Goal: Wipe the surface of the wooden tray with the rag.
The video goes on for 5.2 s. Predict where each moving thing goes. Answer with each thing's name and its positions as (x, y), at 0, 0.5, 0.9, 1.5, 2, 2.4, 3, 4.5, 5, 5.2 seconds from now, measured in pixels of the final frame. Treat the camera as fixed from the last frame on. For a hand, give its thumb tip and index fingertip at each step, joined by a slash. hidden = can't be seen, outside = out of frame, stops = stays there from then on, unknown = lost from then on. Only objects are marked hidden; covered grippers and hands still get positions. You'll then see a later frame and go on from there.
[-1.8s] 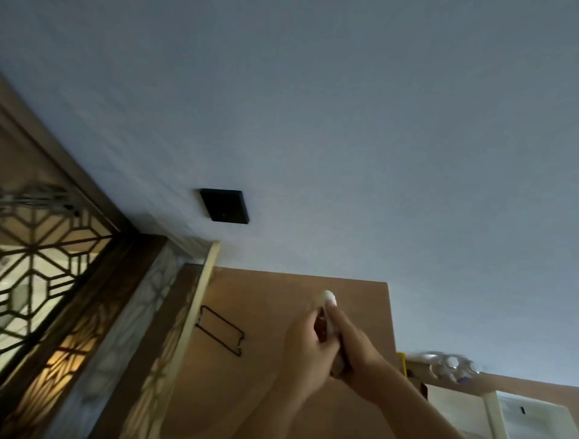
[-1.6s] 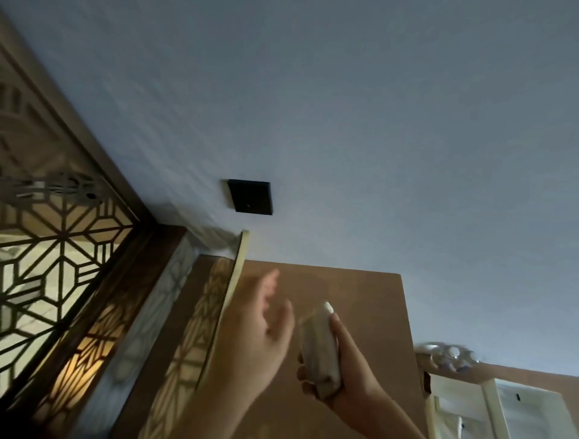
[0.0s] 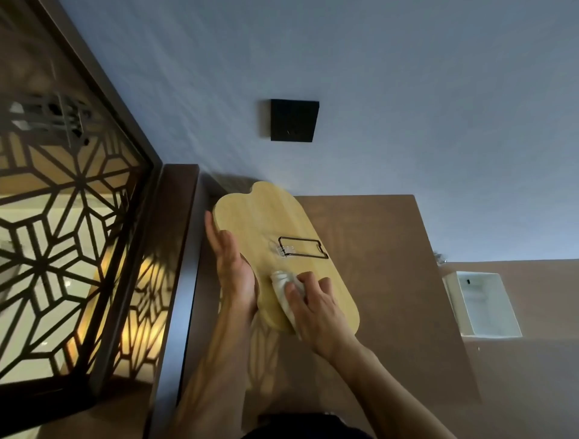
white folded rag: (288, 295) (353, 297) (294, 294) (269, 289) (341, 272) (306, 280) (273, 295) (262, 289) (223, 198) (234, 259)
left hand: (222, 234)/(206, 217) (219, 238)/(202, 221) (217, 238)/(202, 222) (219, 236)/(205, 219) (221, 235)/(205, 219) (218, 236)/(204, 220) (221, 233)/(206, 218) (216, 243)/(209, 221) (223, 239)/(213, 219) (229, 245)/(220, 226)
right hand: (291, 285)/(294, 280) (356, 284)/(360, 293) (293, 284)/(297, 287) (271, 272)/(278, 274) (340, 260)/(345, 265) (304, 265)/(314, 273) (271, 279)/(280, 281) (290, 308)/(268, 294) (246, 204)/(235, 196) (263, 272)/(237, 257)

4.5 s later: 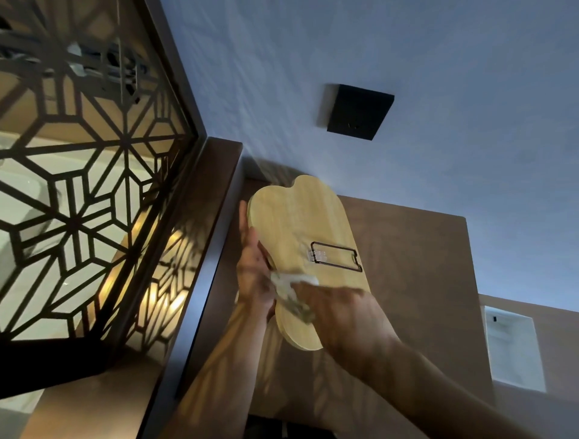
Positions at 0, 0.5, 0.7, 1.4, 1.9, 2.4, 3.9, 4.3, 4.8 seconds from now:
white folded rag: (291, 292) (265, 184) (268, 254) (262, 212) (298, 225) (291, 292) (281, 202) (338, 219) (294, 216)
left hand: (250, 232)/(246, 207) (258, 229)/(250, 205) (262, 236)/(256, 213) (256, 232)/(252, 207) (255, 229)/(249, 207) (255, 229)/(250, 207) (258, 227)/(248, 203) (258, 228)/(245, 205) (283, 243)/(247, 203)
right hand: (317, 320)/(297, 300) (289, 196)/(279, 185) (296, 274)/(271, 252) (294, 230)/(272, 211) (327, 243)/(304, 230) (318, 314)/(290, 289) (281, 177)/(280, 186) (347, 211)/(359, 200) (285, 200)/(301, 208)

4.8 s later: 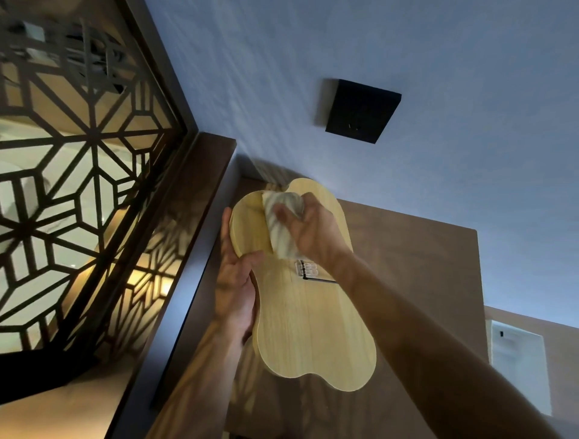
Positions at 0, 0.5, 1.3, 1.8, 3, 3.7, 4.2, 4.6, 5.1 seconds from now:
white folded rag: (284, 224) (361, 237) (330, 213) (347, 219) (304, 284) (322, 281) (364, 291) (309, 283) (352, 279)
cloud-shaped wooden tray with wire stand: (303, 282) (299, 304) (298, 305) stops
left hand: (267, 255)/(231, 208) (259, 280)/(229, 229) (257, 280)/(230, 229) (259, 279)/(229, 229) (256, 278)/(227, 224) stops
right hand: (275, 206)/(293, 215) (351, 225)/(369, 229) (321, 198)/(342, 204) (350, 216)/(362, 211) (305, 259)/(316, 275) (320, 260)/(333, 271) (363, 274)/(378, 283) (309, 264)/(316, 273) (350, 261)/(365, 272)

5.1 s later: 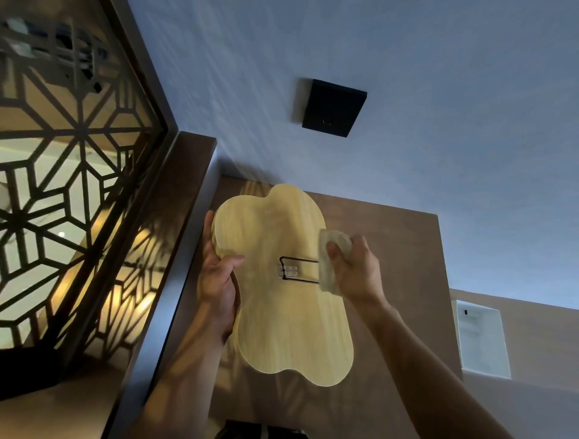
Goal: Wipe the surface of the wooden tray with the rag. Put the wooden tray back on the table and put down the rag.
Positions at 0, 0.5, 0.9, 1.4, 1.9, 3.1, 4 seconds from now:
white folded rag: (334, 261) (346, 272) (298, 262) (348, 261) (333, 303) (345, 311) (450, 248)
cloud-shaped wooden tray with wire stand: (283, 283) (289, 283) (286, 281) (285, 283) (289, 283) (317, 261) (307, 259)
left hand: (246, 258)/(216, 212) (252, 257)/(221, 208) (251, 254)/(219, 208) (248, 257)/(217, 209) (262, 262)/(225, 206) (340, 236)/(360, 166) (444, 245)/(444, 241)
right hand: (331, 245)/(345, 254) (346, 260)/(360, 270) (299, 242)/(308, 255) (347, 257)/(358, 257) (307, 292)/(303, 246) (325, 284)/(335, 273) (460, 237)/(441, 235)

